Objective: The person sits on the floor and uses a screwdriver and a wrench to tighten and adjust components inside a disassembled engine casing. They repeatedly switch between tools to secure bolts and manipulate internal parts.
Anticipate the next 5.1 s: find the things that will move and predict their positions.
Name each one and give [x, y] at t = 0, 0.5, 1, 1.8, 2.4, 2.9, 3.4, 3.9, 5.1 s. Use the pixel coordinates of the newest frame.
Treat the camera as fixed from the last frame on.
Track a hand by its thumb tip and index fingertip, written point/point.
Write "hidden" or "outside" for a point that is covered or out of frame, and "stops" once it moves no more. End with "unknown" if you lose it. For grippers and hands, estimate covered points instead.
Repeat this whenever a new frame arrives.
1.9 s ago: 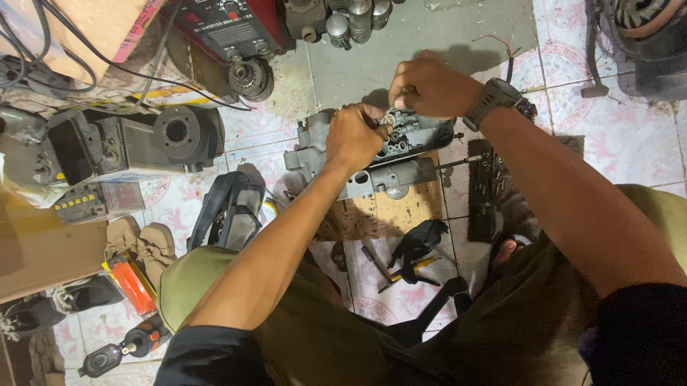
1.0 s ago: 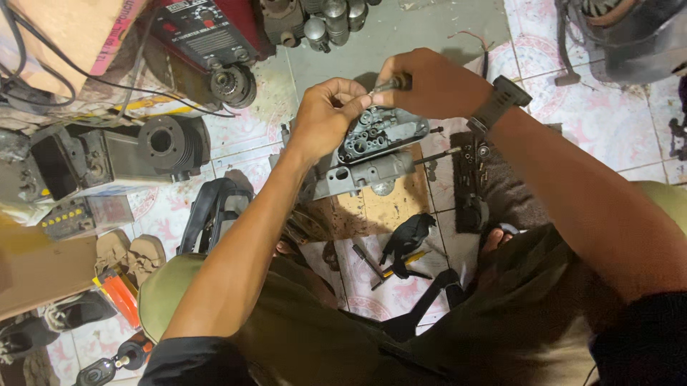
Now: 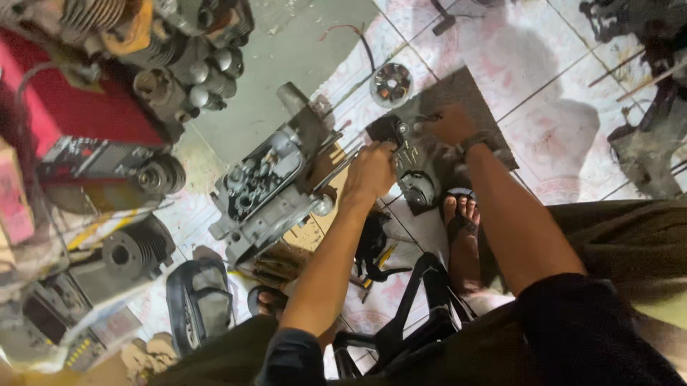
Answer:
short yellow-handled screwdriver: [433, 118] [419, 128] [414, 125] [352, 89] [284, 164] [268, 168] [262, 167] [268, 166] [338, 223]
left hand: [393, 163]/[395, 152] [397, 159]/[393, 147] [398, 157]/[394, 144] [348, 140]/[353, 144] [244, 225]/[237, 208] [234, 223]/[218, 197] [231, 205]/[224, 193] [227, 201]/[228, 194] [201, 230]/[197, 203]
right hand: [422, 119]/[432, 129] [409, 134]/[412, 130] [411, 130]/[412, 133] [338, 102]/[354, 95] [278, 184]/[286, 157] [267, 185]/[268, 161] [266, 181]/[259, 160] [267, 180]/[261, 159] [348, 226]/[338, 218]

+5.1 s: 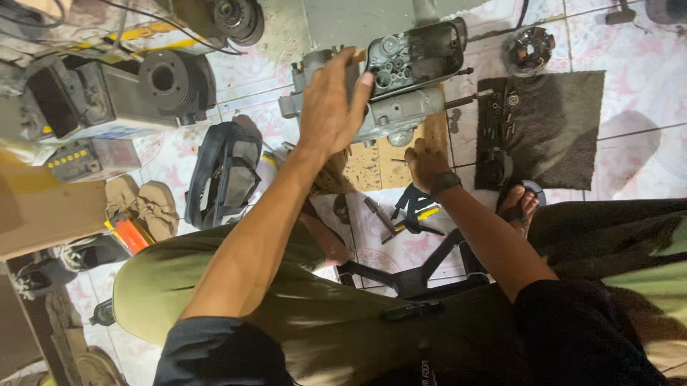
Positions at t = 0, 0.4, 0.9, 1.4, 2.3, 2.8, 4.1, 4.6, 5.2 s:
silver wrench: hidden hidden hidden hidden hidden hidden hidden [196, 162] [351, 133]
black and grey zip tool bag: [224, 173] [224, 173] [213, 177] [222, 178] [241, 170] [248, 169] [253, 170] [240, 171] [222, 162]
left hand: [367, 76]/[354, 49] [218, 108]/[212, 97] [202, 205]/[207, 199] [217, 217]/[196, 199] [225, 195]/[227, 187] [237, 171]/[235, 168] [243, 152]/[250, 153] [193, 167]/[192, 155] [340, 127]/[330, 112]
right hand: [417, 167]/[412, 155] [354, 187]/[351, 183] [217, 197]/[197, 191] [246, 194]/[237, 194] [254, 187]/[248, 172] [253, 176]/[251, 172] [238, 172]/[230, 170] [213, 169]/[208, 153] [357, 147]/[343, 123]

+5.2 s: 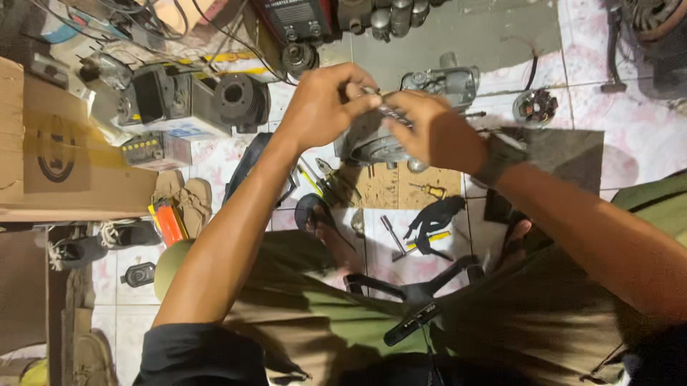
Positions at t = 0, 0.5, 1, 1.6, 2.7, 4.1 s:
silver wrench: [384, 108] [445, 103] [443, 87] [500, 86] [459, 74] [447, 81]
left hand: [378, 100]/[372, 89] [437, 100]/[436, 86] [424, 94]/[424, 73] [427, 82]/[431, 66] [432, 86]/[438, 71] [434, 85]/[435, 71]
right hand: [387, 120]/[379, 104] [450, 113]/[442, 91] [456, 97]/[450, 96] [500, 97]/[496, 83] [468, 82]/[465, 77] [452, 106]/[454, 96]

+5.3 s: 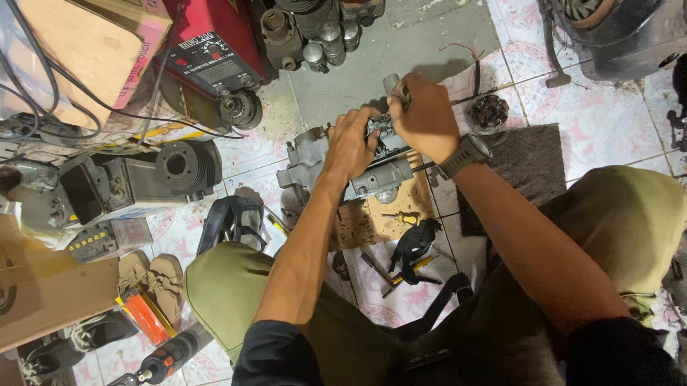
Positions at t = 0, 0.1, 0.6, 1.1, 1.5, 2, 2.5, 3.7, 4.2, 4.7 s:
silver wrench: [389, 114] [388, 114] [389, 117] [391, 115] [392, 114] [393, 116] [399, 133] [400, 136] [397, 119] [394, 120]
right hand: [397, 98]/[400, 99] [395, 97]/[397, 100] [402, 102]/[408, 102] [401, 104]/[406, 109] [401, 104]/[407, 109] [403, 117]/[409, 121] [406, 148]/[410, 146] [412, 156]/[408, 150] [413, 120]/[405, 121] [405, 106]/[406, 108]

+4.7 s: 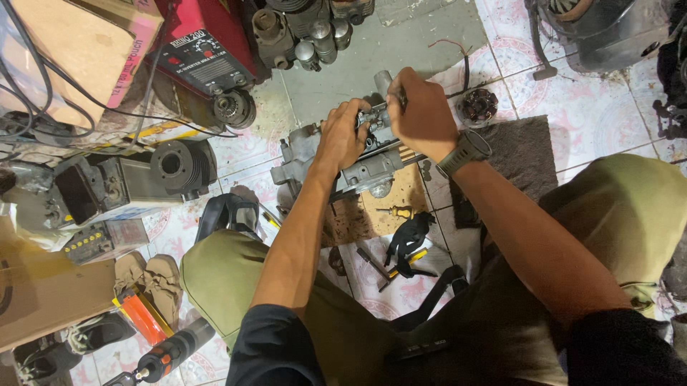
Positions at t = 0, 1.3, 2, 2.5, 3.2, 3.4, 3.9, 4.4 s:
silver wrench: [382, 108] [385, 114] [384, 105] [387, 108] [389, 127] [385, 132] [388, 128] [388, 115]
right hand: [392, 94]/[393, 96] [390, 118]/[397, 118] [390, 86]/[397, 94] [399, 101]/[399, 108] [400, 140]/[405, 139] [395, 155]/[396, 157] [402, 145]/[396, 135] [408, 119]/[404, 120]

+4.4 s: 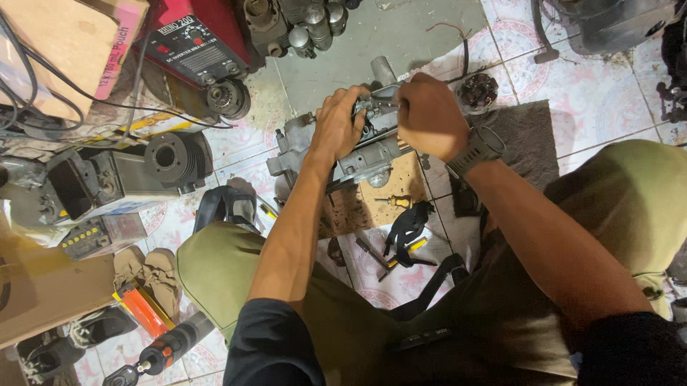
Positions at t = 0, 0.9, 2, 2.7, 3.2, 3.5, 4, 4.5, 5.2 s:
silver wrench: [384, 101] [383, 108] [382, 104] [378, 93] [381, 116] [379, 117] [383, 106] [382, 92] [381, 101]
right hand: [405, 105]/[400, 106] [397, 118]/[396, 119] [397, 120]/[402, 117] [391, 82]/[389, 83] [391, 134]/[389, 125] [392, 140]/[389, 120] [400, 117]/[396, 114] [397, 84]/[390, 85] [391, 107]/[383, 102]

